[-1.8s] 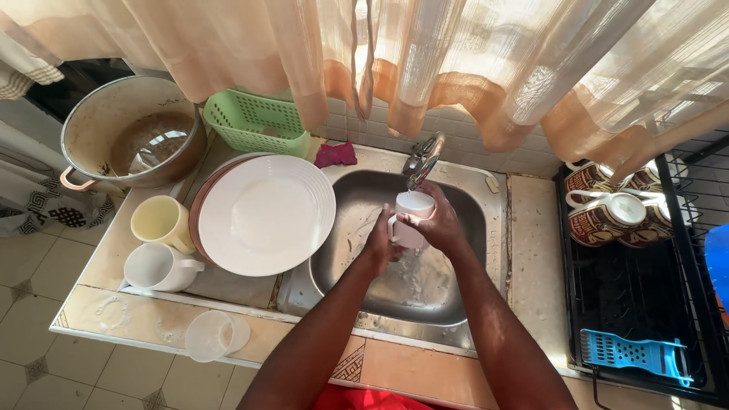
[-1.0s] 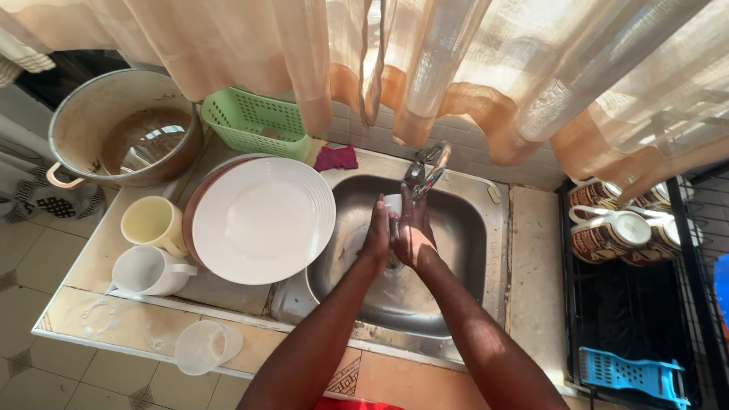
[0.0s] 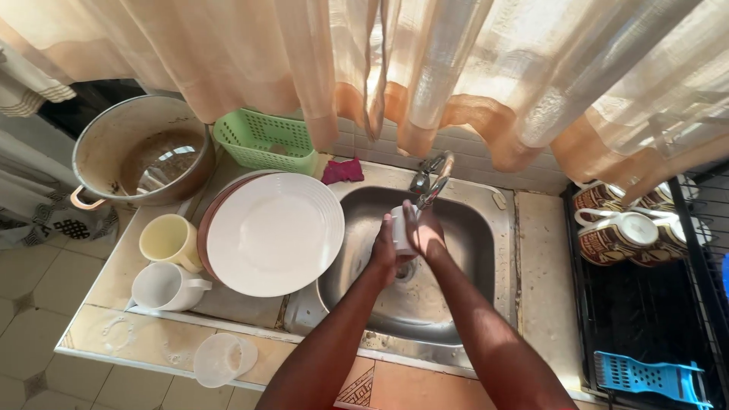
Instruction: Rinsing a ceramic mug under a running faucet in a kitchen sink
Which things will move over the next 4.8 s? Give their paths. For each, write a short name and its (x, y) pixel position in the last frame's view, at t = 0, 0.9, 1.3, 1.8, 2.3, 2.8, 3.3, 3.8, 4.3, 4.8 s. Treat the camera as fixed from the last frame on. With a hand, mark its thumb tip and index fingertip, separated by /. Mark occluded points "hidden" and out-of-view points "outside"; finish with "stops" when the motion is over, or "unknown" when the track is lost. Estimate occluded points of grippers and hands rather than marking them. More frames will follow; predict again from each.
white mug: (403, 230) (409, 228) (407, 225) (406, 225) (407, 224) (402, 223) (416, 219) (426, 223) (423, 242) (408, 233)
left hand: (387, 215)/(403, 220) (378, 222)/(403, 222) (378, 221)/(397, 225) (379, 219)/(393, 224) (381, 219)/(394, 226) (387, 230)/(398, 236) (376, 223)/(388, 227) (379, 224)/(391, 231) (373, 224)/(381, 230) (362, 224)/(368, 231)
right hand: (401, 198)/(418, 205) (408, 205)/(410, 207) (405, 209)/(408, 208) (404, 207)/(405, 206) (403, 210)/(405, 204) (412, 224)/(414, 201) (430, 209)/(433, 210) (441, 209)/(452, 213) (436, 215)/(433, 234) (414, 211)/(421, 221)

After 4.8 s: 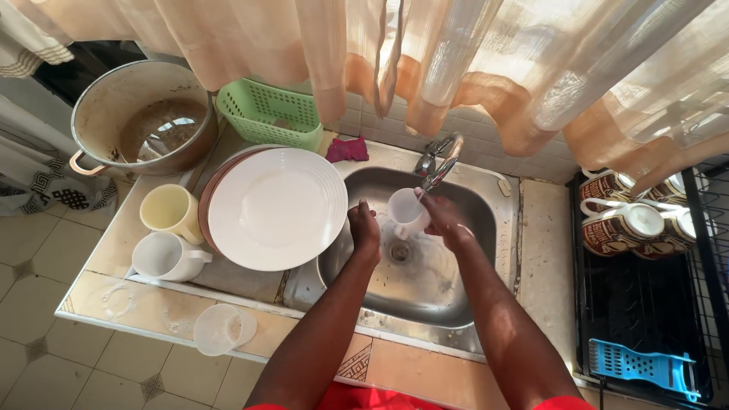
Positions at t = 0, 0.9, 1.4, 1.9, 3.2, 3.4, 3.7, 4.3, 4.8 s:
white mug: (408, 213) (413, 227) (487, 221) (432, 224) (649, 283) (656, 282) (656, 276) (659, 273) (663, 274)
left hand: (362, 202)/(368, 209) (382, 198)/(382, 205) (390, 205)/(391, 209) (417, 211)/(425, 217) (422, 233)/(424, 232) stops
right hand: (415, 190)/(421, 201) (413, 216)/(429, 208) (465, 251)/(475, 211) (417, 238)/(451, 203) (634, 279)/(699, 306) (652, 289)/(719, 309) (648, 287)/(717, 293) (657, 286)/(714, 290) (672, 302)/(714, 294)

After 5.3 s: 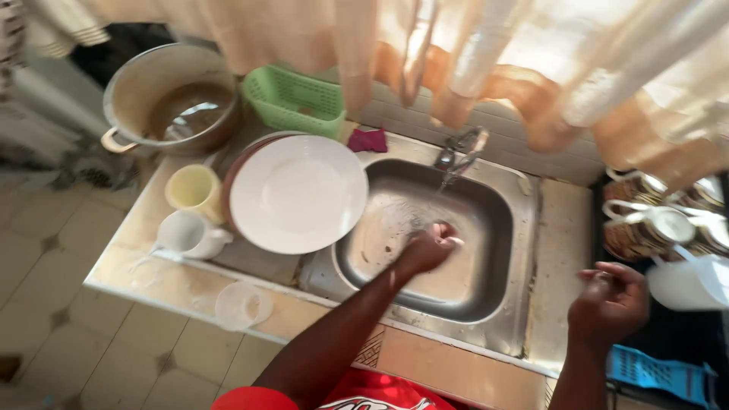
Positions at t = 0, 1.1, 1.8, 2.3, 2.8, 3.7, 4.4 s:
white mug: (190, 235) (192, 233) (429, 258) (432, 215) (424, 213) (424, 203) (428, 216)
left hand: (455, 242)/(455, 240) (212, 244)/(145, 202) (436, 274)/(433, 217) (442, 235)/(421, 184) (404, 203)/(381, 180) (399, 197)/(393, 191) (403, 194)/(404, 195)
right hand: (604, 281)/(603, 270) (478, 252)/(469, 243) (484, 246)/(458, 232) (443, 202)/(444, 203) (437, 202)/(439, 191) (437, 182)/(448, 186) (439, 189)/(441, 194)

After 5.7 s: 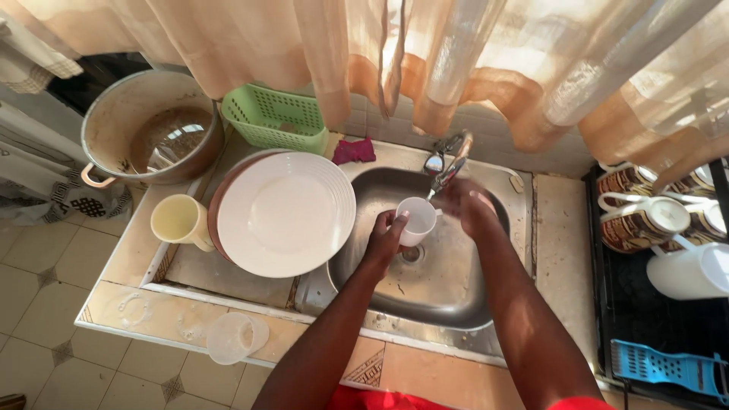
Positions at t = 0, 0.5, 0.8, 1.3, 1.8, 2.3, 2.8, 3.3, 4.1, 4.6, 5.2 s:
white mug: (415, 221) (416, 206) (410, 215) (414, 222) (414, 215) (412, 209) (418, 216) (410, 216) (419, 223) (418, 224) (415, 214)
left hand: (406, 211)/(399, 213) (386, 204)/(385, 205) (378, 203)/(381, 207) (393, 207)/(391, 206) (404, 194)/(402, 207) (395, 200)/(401, 195) (412, 201)/(410, 195) (387, 197)/(413, 203) (397, 196)/(428, 211) (405, 199)/(426, 211) (404, 205)/(407, 187)
right hand: (453, 181)/(442, 182) (437, 191)/(434, 196) (424, 197)/(425, 201) (429, 200)/(422, 209) (429, 192)/(420, 210) (397, 201)/(416, 190) (413, 195)/(408, 204) (414, 186)/(404, 191) (422, 221)/(417, 202) (424, 222)/(416, 198) (422, 188)/(432, 189)

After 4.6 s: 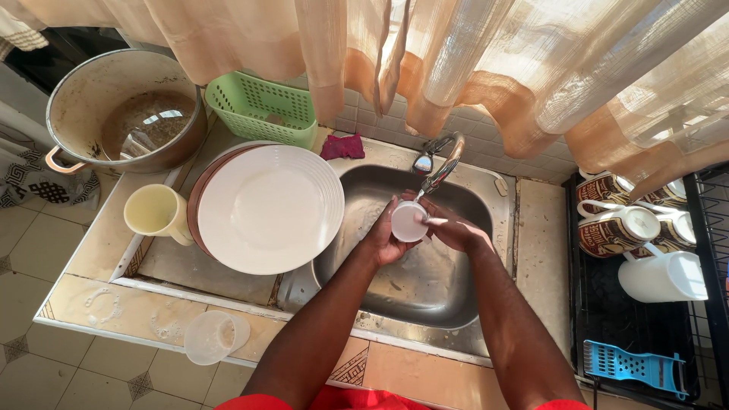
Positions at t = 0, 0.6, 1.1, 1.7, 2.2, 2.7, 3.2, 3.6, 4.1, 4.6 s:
white mug: (409, 221) (406, 211) (399, 207) (393, 208) (404, 216) (398, 230) (401, 232) (398, 216) (407, 218) (409, 215)
left hand: (396, 195)/(416, 208) (396, 201)/(399, 183) (371, 197)/(359, 197) (370, 201)/(386, 200) (350, 196)/(371, 194) (355, 194)/(373, 194) (388, 195)/(386, 199) (375, 188)/(388, 198) (406, 196)/(392, 190) (432, 225)/(396, 192)
right hand: (416, 219)/(408, 195) (415, 185)/(424, 187) (400, 183)/(413, 185) (386, 195)/(398, 191) (397, 229)/(411, 219) (398, 234)/(413, 224) (391, 237)/(408, 214) (397, 219)/(411, 196) (421, 236)/(424, 213) (412, 247)/(426, 215)

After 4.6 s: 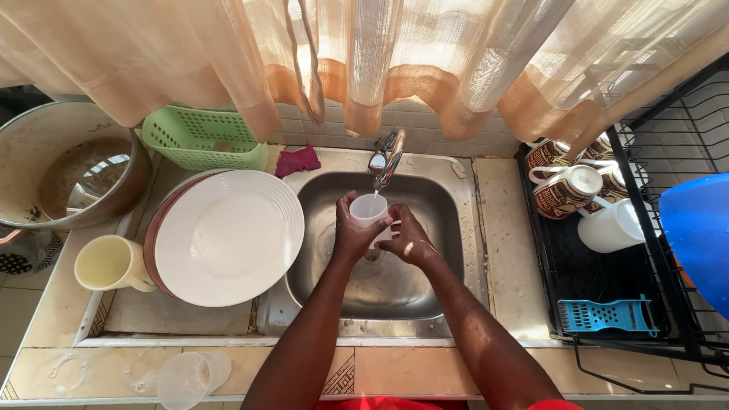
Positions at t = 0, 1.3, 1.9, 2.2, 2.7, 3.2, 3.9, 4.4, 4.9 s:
left hand: (393, 222)/(354, 196) (373, 231)/(348, 180) (359, 236)/(358, 219) (393, 278)/(379, 253) (403, 289)/(387, 252) (414, 283)/(387, 246) (405, 296)/(393, 258) (399, 282)/(389, 254) (404, 288)/(391, 250)
right hand: (380, 247)/(388, 213) (393, 205)/(385, 203) (400, 209)/(400, 218) (396, 217)/(397, 225) (399, 214)/(399, 221) (395, 214)/(396, 221) (397, 213)/(398, 220) (395, 216)/(396, 225) (395, 218)/(396, 228)

